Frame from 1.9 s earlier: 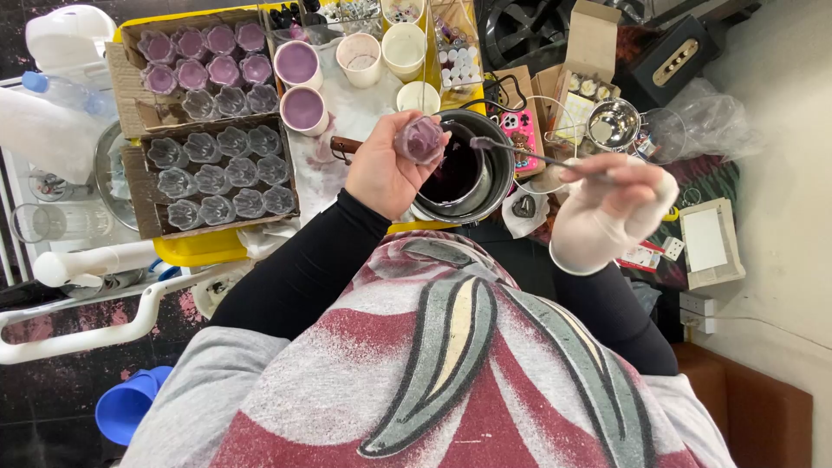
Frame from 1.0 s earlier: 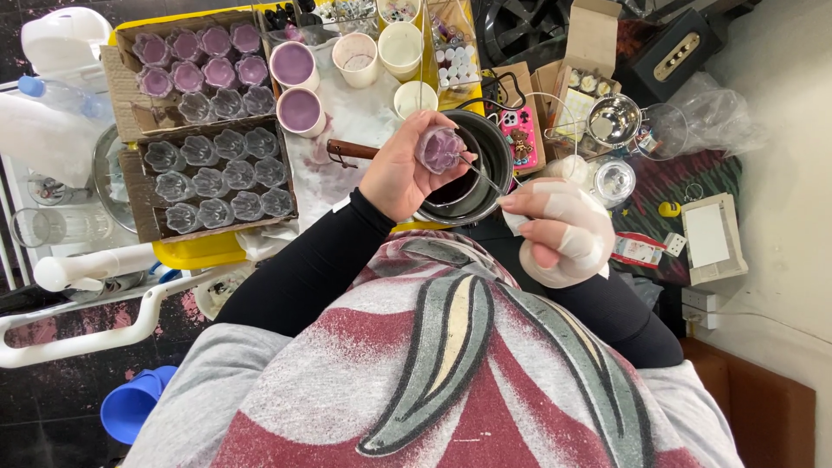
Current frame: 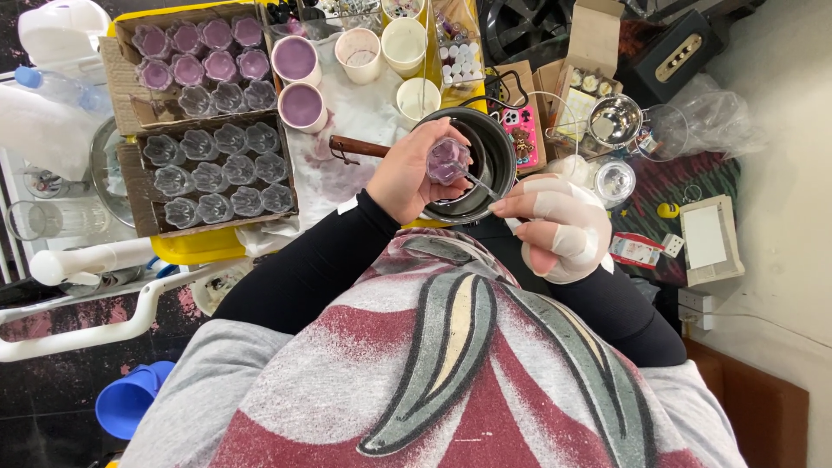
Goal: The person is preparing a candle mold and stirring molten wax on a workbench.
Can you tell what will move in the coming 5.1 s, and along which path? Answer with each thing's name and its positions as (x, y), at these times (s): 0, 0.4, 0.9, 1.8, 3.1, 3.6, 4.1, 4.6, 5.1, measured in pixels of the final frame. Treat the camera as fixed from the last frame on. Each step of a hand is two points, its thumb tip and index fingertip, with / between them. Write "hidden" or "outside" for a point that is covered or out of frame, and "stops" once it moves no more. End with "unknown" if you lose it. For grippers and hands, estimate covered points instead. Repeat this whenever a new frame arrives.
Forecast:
clear flower-shaped candle mold: (447, 160) (451, 162) (451, 160) (446, 161) (441, 142) (428, 133) (408, 145) (407, 154) (409, 160)
long thin metal spoon: (487, 190) (485, 195) (488, 192) (474, 188) (488, 144) (493, 157) (488, 164) stops
left hand: (439, 120)/(459, 141) (438, 122)/(462, 144) (431, 124)/(453, 137) (420, 128)/(446, 138) (464, 139)/(452, 135) (459, 133)/(427, 119) (430, 136)/(417, 137) (424, 146)/(414, 145) (422, 152)/(413, 148)
right hand: (527, 270)/(523, 225) (519, 282)/(519, 237) (512, 256)/(517, 226) (499, 231)/(503, 209) (558, 148)/(537, 138) (569, 151)/(546, 149) (520, 140)/(504, 134) (525, 132)/(512, 124) (518, 133)/(506, 127)

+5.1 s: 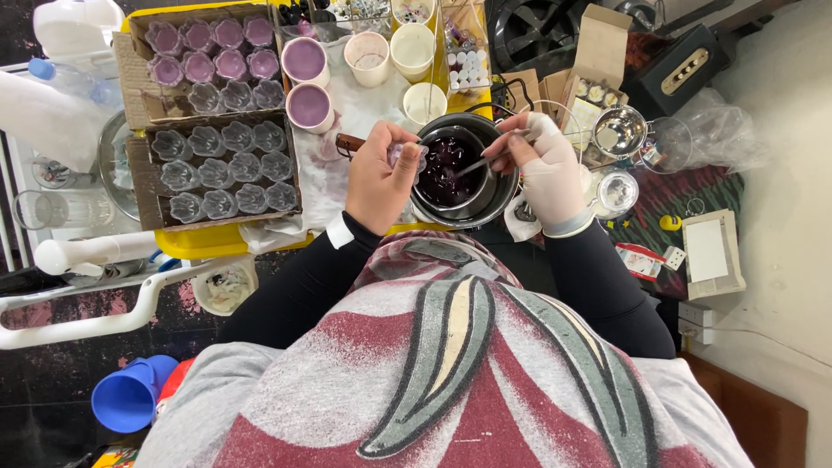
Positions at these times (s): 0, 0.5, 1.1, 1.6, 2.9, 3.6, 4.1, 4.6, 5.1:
clear flower-shaped candle mold: (404, 156) (408, 162) (411, 166) (411, 169) (404, 172) stops
left hand: (416, 148)/(410, 145) (410, 152)/(409, 149) (398, 152)/(407, 154) (395, 153)/(407, 155) (386, 154)/(399, 158) stops

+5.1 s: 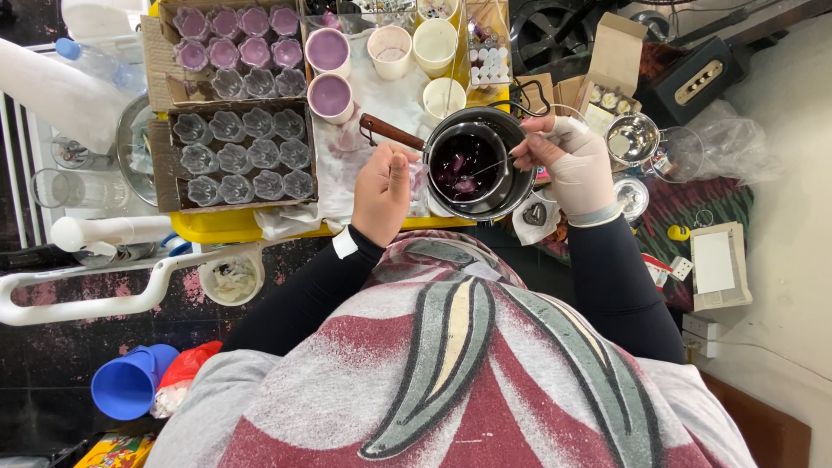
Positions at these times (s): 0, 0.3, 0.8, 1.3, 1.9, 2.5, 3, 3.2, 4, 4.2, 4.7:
clear flower-shaped candle mold: (416, 175) (415, 176) (414, 176) (418, 177) (416, 162) (451, 156) (450, 163) (447, 161) (439, 154) (443, 157) (450, 149)
long thin metal spoon: (504, 160) (503, 156) (503, 157) (508, 148) (532, 143) (488, 177) (476, 184) (473, 185) (476, 172) (476, 173) (489, 153)
left hand: (403, 156)/(413, 164) (399, 157)/(410, 164) (398, 158)/(409, 164) (402, 159)/(411, 166) (400, 133)/(418, 144) (437, 119)/(457, 134) (441, 121)/(454, 146) (435, 119)/(452, 144) (418, 122)/(433, 134) (423, 121)/(438, 134) (440, 104)/(453, 132)
right hand: (534, 136)/(527, 127) (534, 130)/(530, 122) (534, 130)/(531, 118) (546, 121)/(541, 113) (616, 131)/(583, 134) (519, 261)/(525, 229) (482, 260)/(492, 225) (474, 264)/(486, 233) (474, 219)/(489, 209) (481, 211)/(493, 206) (546, 188)/(520, 175)

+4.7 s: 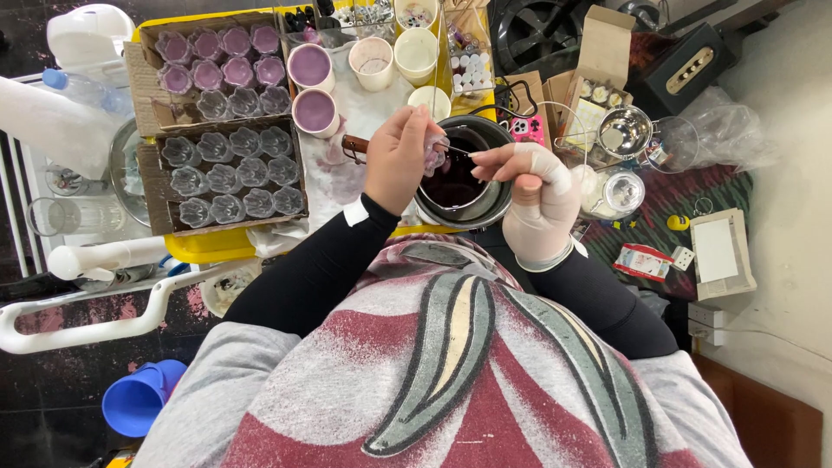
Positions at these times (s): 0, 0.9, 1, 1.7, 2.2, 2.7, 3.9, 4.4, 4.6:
clear flower-shaped candle mold: (433, 152) (435, 138) (443, 141) (435, 149) (427, 155) (428, 155) (443, 153) (448, 152) (451, 150)
long thin metal spoon: (468, 155) (486, 163) (494, 164) (484, 175) (467, 186) (457, 191) (468, 158) (471, 156) (474, 155)
left hand: (420, 109)/(435, 135) (451, 117)/(433, 131) (441, 111)/(430, 131) (409, 113)/(435, 125) (389, 99)/(430, 125) (399, 97)/(432, 130) (440, 101)/(448, 133) (449, 101)/(453, 132) (449, 96)/(455, 127)
right hand: (527, 186)/(502, 175) (561, 208)/(534, 195) (575, 212)/(540, 198) (524, 264)/(523, 230) (510, 266)/(501, 230) (460, 279)/(466, 236) (483, 145)/(489, 152) (492, 142)/(499, 145) (495, 144)/(503, 146)

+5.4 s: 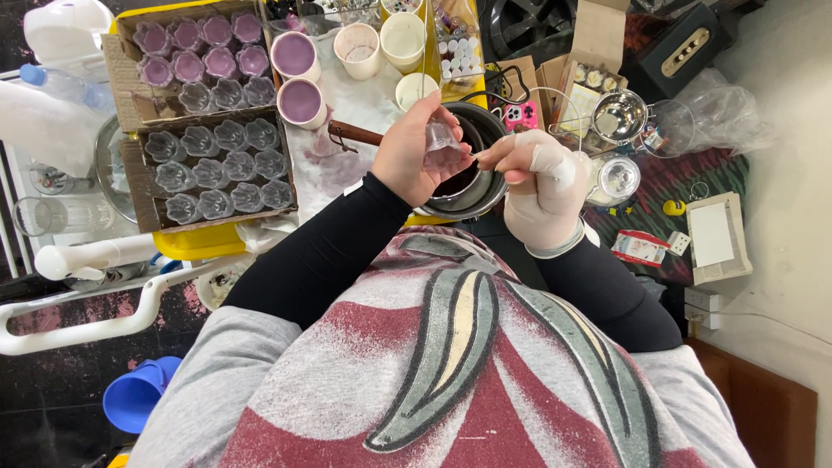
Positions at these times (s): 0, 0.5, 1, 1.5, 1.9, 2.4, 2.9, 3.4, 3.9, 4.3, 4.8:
clear flower-shaped candle mold: (442, 146) (447, 151) (447, 145) (450, 153) (451, 153) (445, 143) (443, 127) (415, 109) (404, 134) stops
long thin metal spoon: (476, 156) (480, 154) (479, 162) (478, 154) (480, 150) (487, 156) (475, 164) (491, 151) (477, 164) (485, 171) (500, 157)
left hand: (432, 93)/(445, 123) (445, 102)/(455, 129) (438, 91)/(451, 118) (441, 98)/(456, 131) (442, 98)/(456, 131) (427, 89)/(448, 119) (420, 74)/(448, 104) (392, 85)/(406, 75) (370, 100)/(408, 91) (383, 106)/(421, 102) (382, 104)/(412, 104)
right hand: (496, 162)/(509, 163) (515, 140)/(517, 140) (494, 188)/(507, 177) (515, 142)/(511, 141) (518, 139)/(513, 134) (525, 160)/(525, 158) (490, 190)/(502, 182) (512, 133)/(505, 134) (488, 140)/(479, 132) (499, 151)/(491, 141) (538, 133)/(532, 121)

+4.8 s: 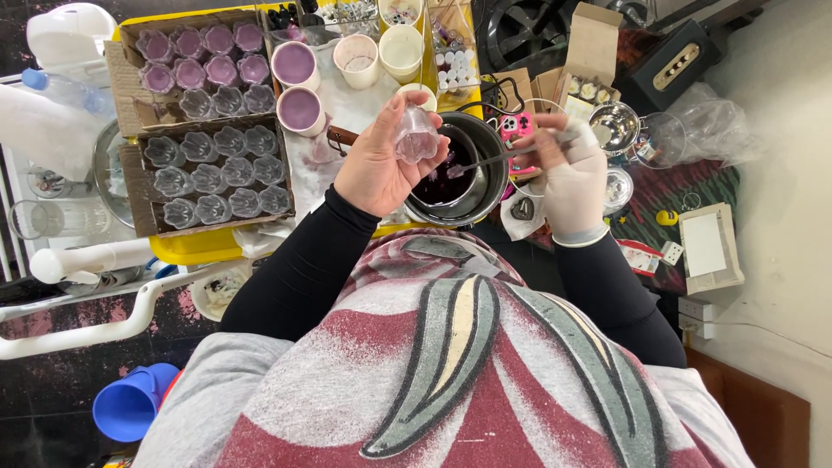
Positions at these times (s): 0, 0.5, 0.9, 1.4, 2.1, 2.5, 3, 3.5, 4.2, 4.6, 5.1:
clear flower-shaped candle mold: (415, 135) (406, 137) (401, 141) (378, 146) (385, 141) (395, 130) (422, 119) (438, 116) (462, 112) (482, 122) (489, 139)
long thin metal spoon: (504, 156) (469, 171) (478, 160) (461, 144) (469, 130) (515, 117) (551, 136) (554, 134) (576, 136) (528, 147) (539, 132)
left hand: (391, 99)/(420, 101) (383, 103)/(411, 103) (379, 108)/(405, 109) (350, 117)/(377, 113) (353, 116)/(377, 112) (367, 101)/(391, 102) (401, 88)/(423, 91) (421, 79)/(441, 87) (441, 67)/(473, 84) (472, 80)/(491, 90) (491, 101)/(499, 115)
right hand: (542, 133)/(536, 120) (482, 169)/(475, 161) (506, 142)/(498, 133) (484, 124)/(477, 112) (488, 111)/(479, 102) (564, 85)/(559, 79) (624, 112)/(620, 97) (624, 115)/(622, 101) (686, 175)/(667, 166) (537, 218)/(542, 193) (610, 139)/(587, 131)

